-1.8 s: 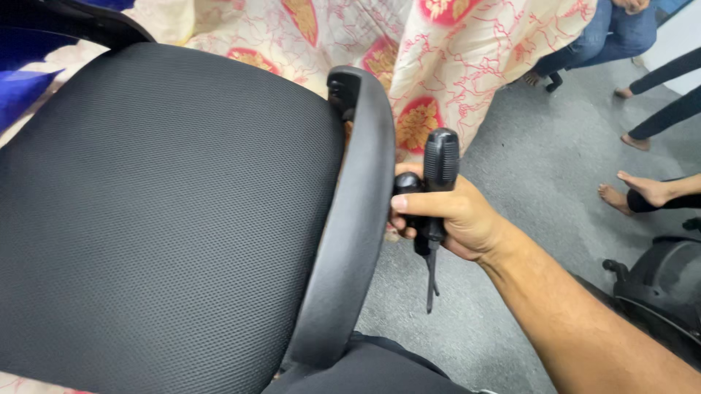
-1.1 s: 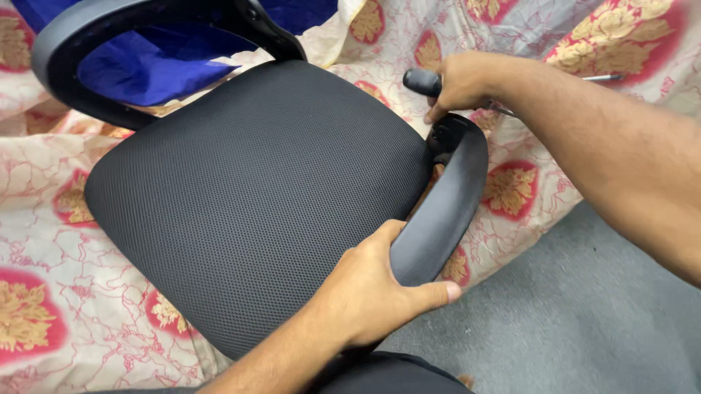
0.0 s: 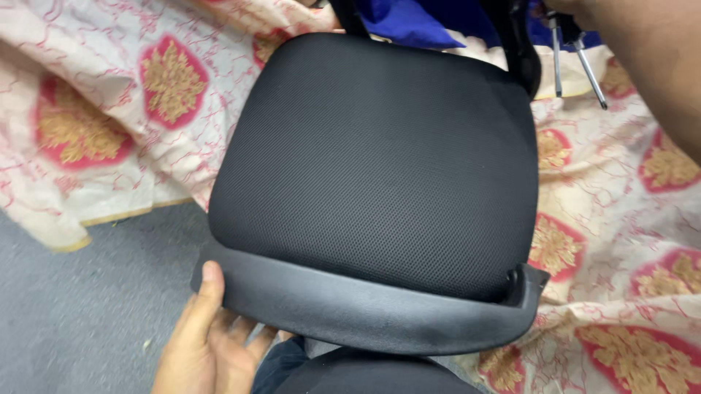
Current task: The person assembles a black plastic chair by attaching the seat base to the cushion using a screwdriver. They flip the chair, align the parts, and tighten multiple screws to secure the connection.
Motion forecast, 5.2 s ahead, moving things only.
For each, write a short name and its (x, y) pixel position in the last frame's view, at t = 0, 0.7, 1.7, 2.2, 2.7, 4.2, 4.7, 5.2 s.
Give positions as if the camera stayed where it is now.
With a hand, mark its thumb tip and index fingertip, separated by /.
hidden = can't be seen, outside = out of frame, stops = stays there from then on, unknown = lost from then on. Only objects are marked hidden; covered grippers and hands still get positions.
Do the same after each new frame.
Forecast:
black mesh chair seat with armrests: (378, 170) (411, 144) (452, 165) (446, 168) (448, 156) (452, 164) stops
screwdriver with ribbed black handle: (572, 38) (661, 26) outside (693, 269) (692, 263) (308, 134) (332, 137) (322, 149)
black-handled screwdriver: (554, 33) (684, 37) (660, 292) (655, 313) (645, 309) (310, 109) (373, 98) hidden
left hand: (213, 262)/(225, 250) (225, 108)/(239, 119) (373, 63)/(368, 50) (342, 58)/(343, 62) (335, 52)/(341, 52) (325, 129)/(309, 114) (342, 142)/(331, 123) (317, 291)/(311, 290)
right hand: (509, 70)/(517, 55) (542, 100)/(555, 90) outside (674, 230)/(676, 243) (674, 232)/(679, 243) (351, 248)/(359, 234) (402, 282)/(405, 273) (405, 343)/(414, 330)

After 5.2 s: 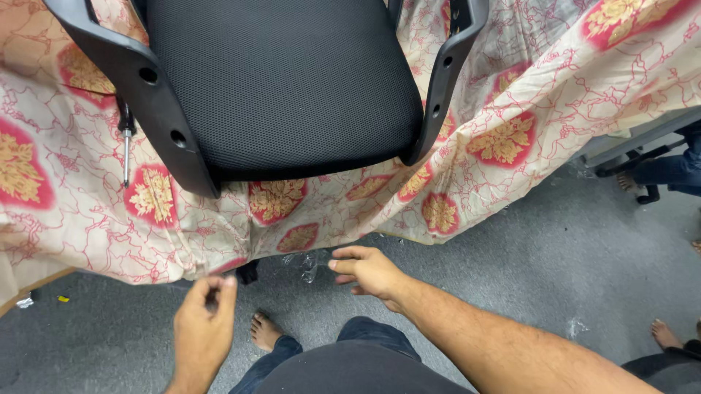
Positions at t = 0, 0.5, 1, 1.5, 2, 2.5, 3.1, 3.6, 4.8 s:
black slotted plastic chair backrest: hidden hidden hidden hidden hidden (255, 247) (252, 271) (305, 334) (230, 3)
left hand: (227, 288)/(221, 293) outside outside outside outside outside outside outside outside
right hand: (335, 267)/(338, 254) (453, 335)/(455, 306) (464, 358)/(459, 323) (377, 327)/(374, 308) (275, 283)/(282, 272) (269, 227)/(271, 230) (283, 269)/(286, 269) (377, 380)/(376, 383) (374, 57)/(365, 80)

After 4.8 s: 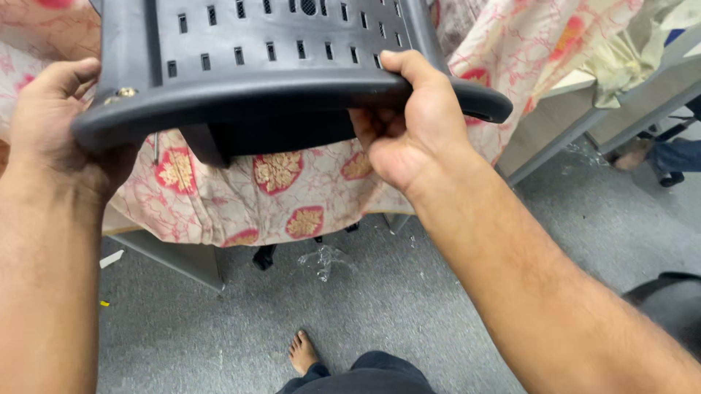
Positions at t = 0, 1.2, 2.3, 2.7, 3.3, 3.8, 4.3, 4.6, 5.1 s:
screwdriver with ribbed black handle: (156, 142) (156, 142) (142, 100) outside outside outside outside outside outside
black slotted plastic chair backrest: (290, 16) outside outside outside outside outside outside outside outside
left hand: (89, 60)/(132, 61) outside (133, 58)/(143, 71) outside outside (372, 9)/outside (369, 76)/(380, 46) (365, 77)/(378, 47) (361, 83)/(377, 46)
right hand: (391, 57)/(384, 74) (320, 29)/(323, 37) (349, 15)/(347, 39) outside outside outside outside outside outside

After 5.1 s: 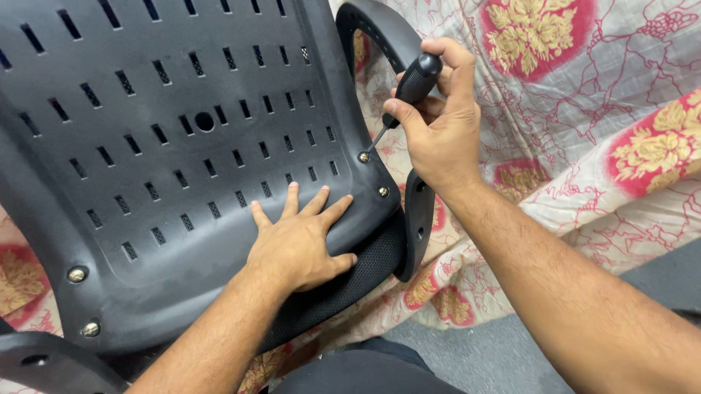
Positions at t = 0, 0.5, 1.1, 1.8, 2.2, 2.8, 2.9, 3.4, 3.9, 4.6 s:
screwdriver with ribbed black handle: (403, 101) (396, 111) (391, 103) (387, 94) (389, 91) (386, 97) (392, 96) (386, 91) (381, 100) (385, 99)
small brass screw: (364, 158) (364, 158) (364, 158) (366, 162) (365, 163) (360, 165) (361, 166) (357, 163) (348, 163) (351, 165)
right hand: (392, 103)/(431, 54) (387, 113)/(414, 60) (394, 88)/(398, 44) (389, 69)/(390, 28) (384, 68)/(391, 30) (389, 75)/(393, 33) (395, 70)/(395, 29) (393, 71)/(396, 24) (384, 75)/(388, 37) (382, 81)/(384, 36)

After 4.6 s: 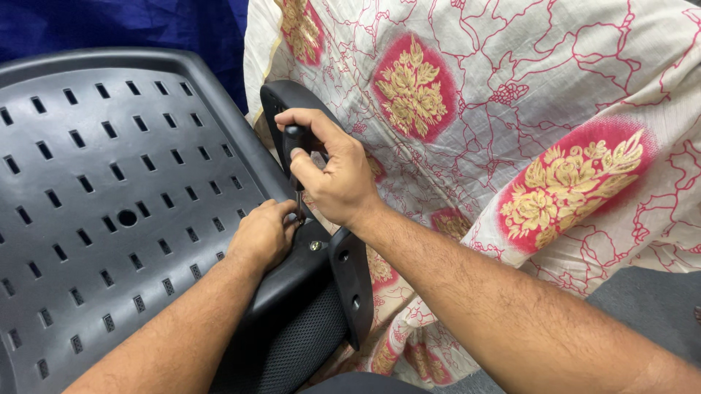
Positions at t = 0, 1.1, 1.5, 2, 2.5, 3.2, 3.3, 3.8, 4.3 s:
screwdriver with ribbed black handle: (297, 167) (295, 159) (300, 150) (289, 145) (294, 146) (288, 147) (292, 149) stops
right hand: (285, 156)/(277, 120) (283, 158)/(275, 124) (284, 139)/(278, 106) (281, 150)/(273, 101) (276, 152)/(277, 105) (276, 151)/(266, 105) (281, 148)/(267, 102) (283, 133)/(276, 96) (279, 134)/(283, 95)

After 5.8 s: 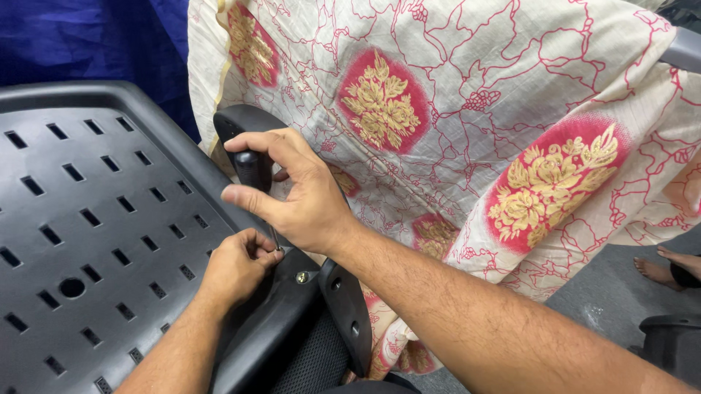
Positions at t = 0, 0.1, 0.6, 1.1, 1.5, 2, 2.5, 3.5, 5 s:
screwdriver with ribbed black handle: (260, 192) (256, 189) (261, 191) (259, 185) (268, 186) (257, 189) (256, 190) (265, 185) (299, 194)
right hand: (242, 190)/(240, 140) (242, 187)/(238, 135) (240, 188)/(230, 139) (241, 182)/(235, 139) (253, 171)/(244, 134) (239, 182)/(235, 133) (243, 181)/(237, 135) (241, 174)/(256, 113) (264, 149)/(275, 110)

